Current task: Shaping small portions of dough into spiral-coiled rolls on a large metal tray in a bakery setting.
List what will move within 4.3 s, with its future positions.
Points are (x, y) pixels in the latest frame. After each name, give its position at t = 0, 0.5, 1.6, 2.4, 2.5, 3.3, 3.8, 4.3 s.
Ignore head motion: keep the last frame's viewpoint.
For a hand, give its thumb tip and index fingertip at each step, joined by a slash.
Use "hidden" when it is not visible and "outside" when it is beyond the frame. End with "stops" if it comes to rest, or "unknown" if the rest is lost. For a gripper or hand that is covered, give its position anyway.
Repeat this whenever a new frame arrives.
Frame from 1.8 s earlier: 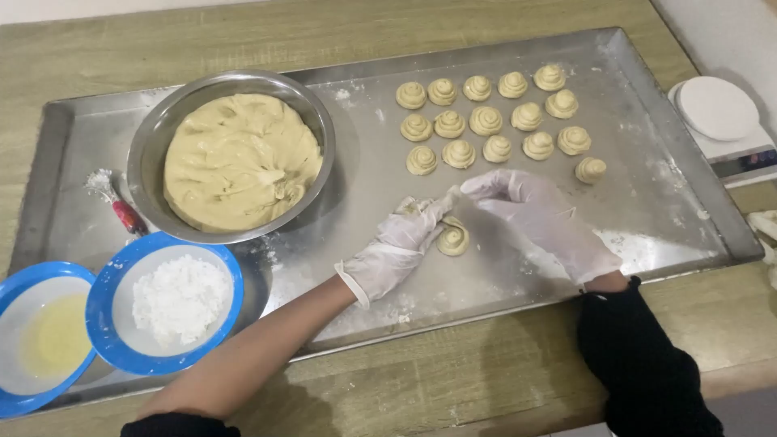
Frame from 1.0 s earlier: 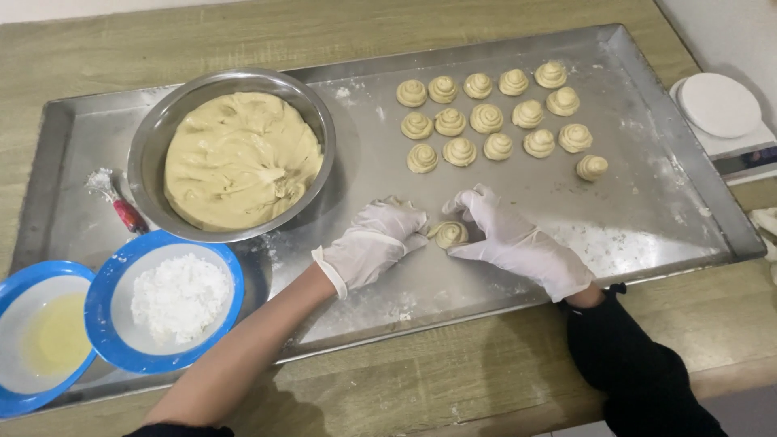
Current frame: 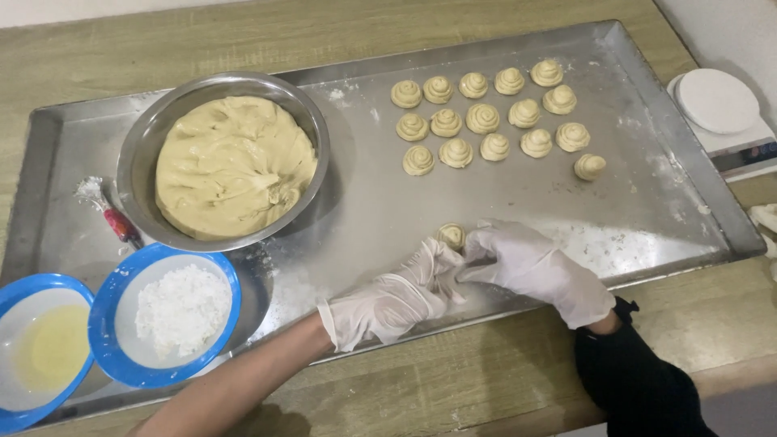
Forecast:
spiral dough roll: (450, 235) (450, 237) (451, 234) (447, 235) (447, 235) (517, 188) (553, 176) (553, 176)
left hand: (436, 287)/(434, 263) (431, 260)/(433, 240) (449, 251)/(446, 209) (443, 237)/(418, 194) (444, 236)/(416, 193) (443, 249)/(438, 227) (444, 230)/(430, 218) (448, 235)/(440, 221)
right hand: (461, 281)/(465, 259) (469, 256)/(473, 249) (473, 231)/(467, 221) (461, 245)/(465, 198) (460, 259)/(456, 202) (498, 205)/(518, 174) (551, 200)/(569, 145) (558, 156)/(623, 106)

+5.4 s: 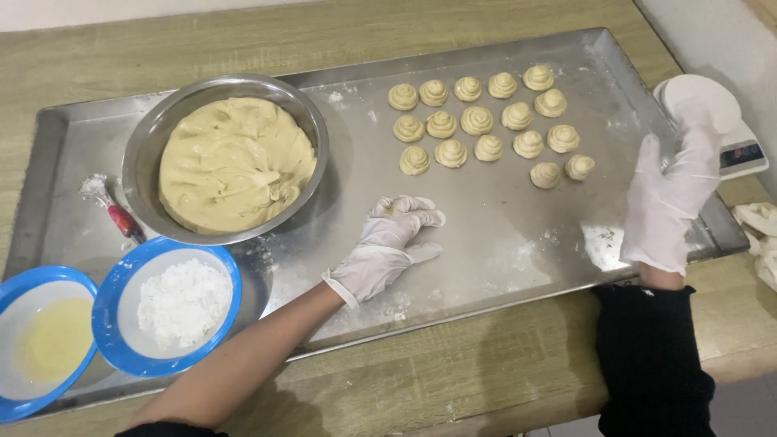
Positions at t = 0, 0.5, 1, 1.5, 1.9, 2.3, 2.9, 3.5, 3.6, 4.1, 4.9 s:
small piece of dough: hidden hidden hidden hidden hidden (266, 142) (233, 92) (152, 118) (142, 111) (94, 106) (156, 113)
left hand: (440, 229)/(432, 217) (436, 286)/(431, 281) (230, 189)/(252, 132) (173, 173)/(193, 151) (201, 159)/(212, 151) (188, 161)/(199, 132) (222, 149)/(215, 98) (182, 117)/(186, 97) (180, 112)/(177, 95) (14, 51)/(126, 59) (40, 65)/(177, 73)
right hand: (656, 137)/(678, 110) (615, 143)/(607, 151) (494, 167)/(467, 168) (268, 225)/(248, 186) (263, 206)/(254, 188) (260, 147)/(253, 122) (237, 92)/(230, 58) (207, 131)/(203, 111) (184, 127)/(180, 89) (271, 182)/(284, 177) (251, 88)/(239, 91)

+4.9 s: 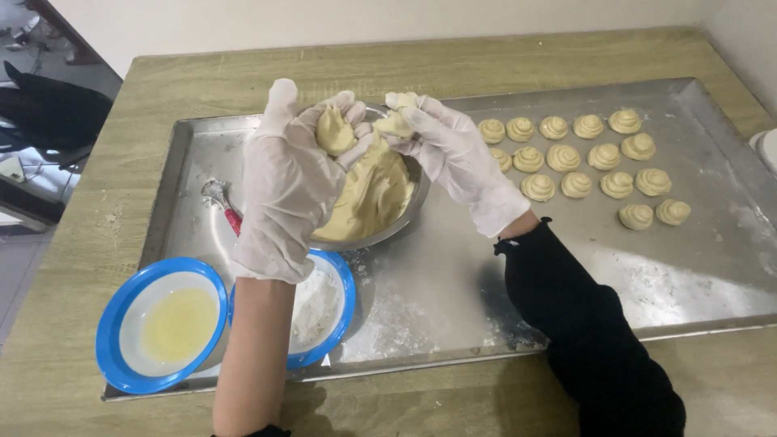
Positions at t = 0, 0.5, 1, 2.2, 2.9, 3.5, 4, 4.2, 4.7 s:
small piece of dough: (335, 131) (363, 151) (390, 137) (339, 125) (335, 127) (344, 135) (409, 155) (444, 167) (482, 205)
left hand: (279, 88)/(349, 99) (360, 107)/(378, 108) (370, 109)/(400, 98) (340, 92)/(351, 79) (305, 92)/(347, 92) (298, 91)/(343, 106) (404, 137)/(426, 121) (453, 152)/(471, 130) (452, 155)/(480, 168)
right hand: (410, 115)/(398, 117) (383, 150)/(383, 133) (451, 109)/(438, 90) (387, 171)/(376, 161) (378, 171)/(374, 181) (415, 126)/(396, 111) (404, 164)/(397, 157) (571, 102)/(561, 74) (465, 216)/(478, 187)

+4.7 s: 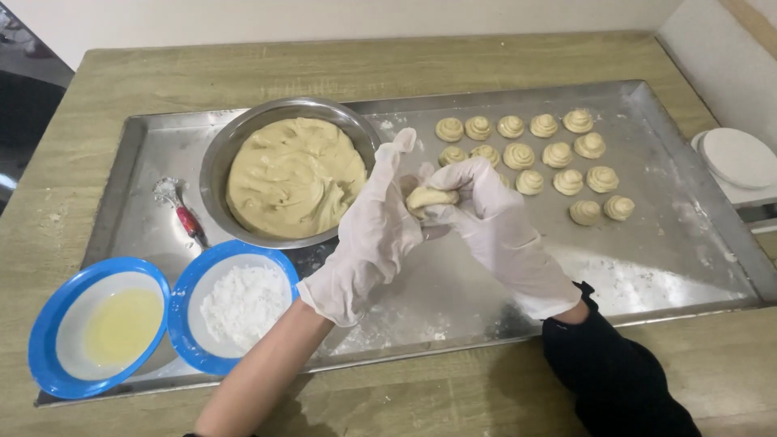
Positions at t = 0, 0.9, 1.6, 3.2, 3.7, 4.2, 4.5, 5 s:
small piece of dough: (430, 200) (443, 189) (480, 221) (434, 231) (510, 260) (497, 277) (463, 265) (464, 267)
left hand: (398, 150)/(431, 164) (454, 180)/(450, 154) (440, 171)/(440, 146) (373, 184)/(413, 130) (481, 244)/(500, 203) (462, 235)/(487, 187) (415, 192)/(421, 125) (393, 203)/(449, 174)
right hand: (412, 211)/(424, 182) (468, 176)/(459, 146) (467, 173)/(449, 179) (504, 283)/(432, 208) (577, 183)/(518, 116) (586, 185)/(506, 112) (550, 189)/(467, 153) (465, 153)/(457, 112)

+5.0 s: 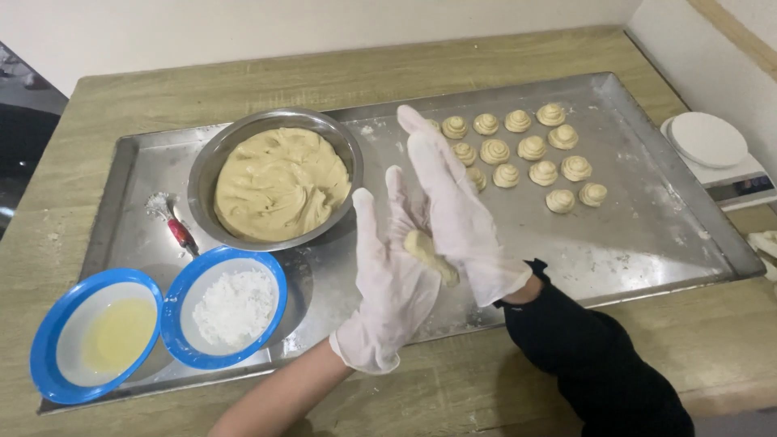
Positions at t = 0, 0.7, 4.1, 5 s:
small piece of dough: (429, 256) (403, 239) (434, 282) (418, 231)
left hand: (360, 201)/(410, 170) (256, 220)/(309, 110) (313, 106)/(333, 65) (420, 191)/(439, 217)
right hand: (415, 149)/(411, 112) (397, 223)/(397, 236) (463, 210)/(391, 225) (435, 214)/(422, 174)

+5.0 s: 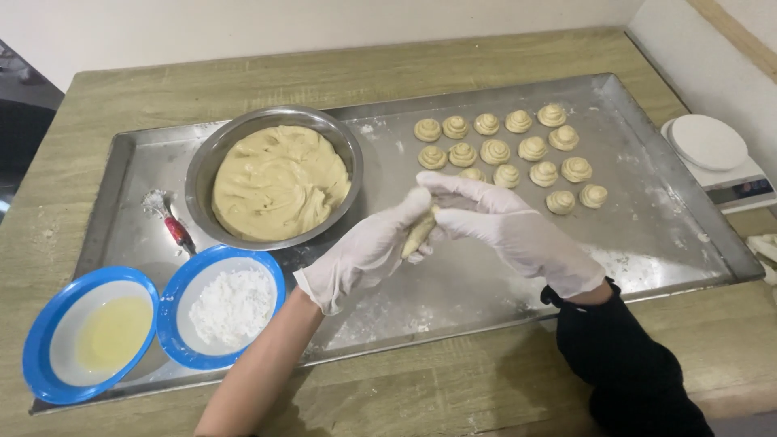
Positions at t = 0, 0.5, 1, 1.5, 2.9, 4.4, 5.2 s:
small piece of dough: (419, 232) (434, 212) (442, 212) (457, 256) (457, 244) (459, 242) (456, 256)
left hand: (421, 191)/(441, 217) (437, 202)/(438, 196) (431, 214)/(428, 203) (439, 267)/(437, 262) (431, 251)/(432, 238) (453, 246)/(453, 232) (429, 262)/(426, 258)
right hand: (436, 214)/(423, 174) (441, 211)/(444, 198) (464, 208)/(460, 198) (477, 264)/(473, 252) (489, 248)/(487, 232) (468, 244)/(466, 227) (482, 260)/(478, 242)

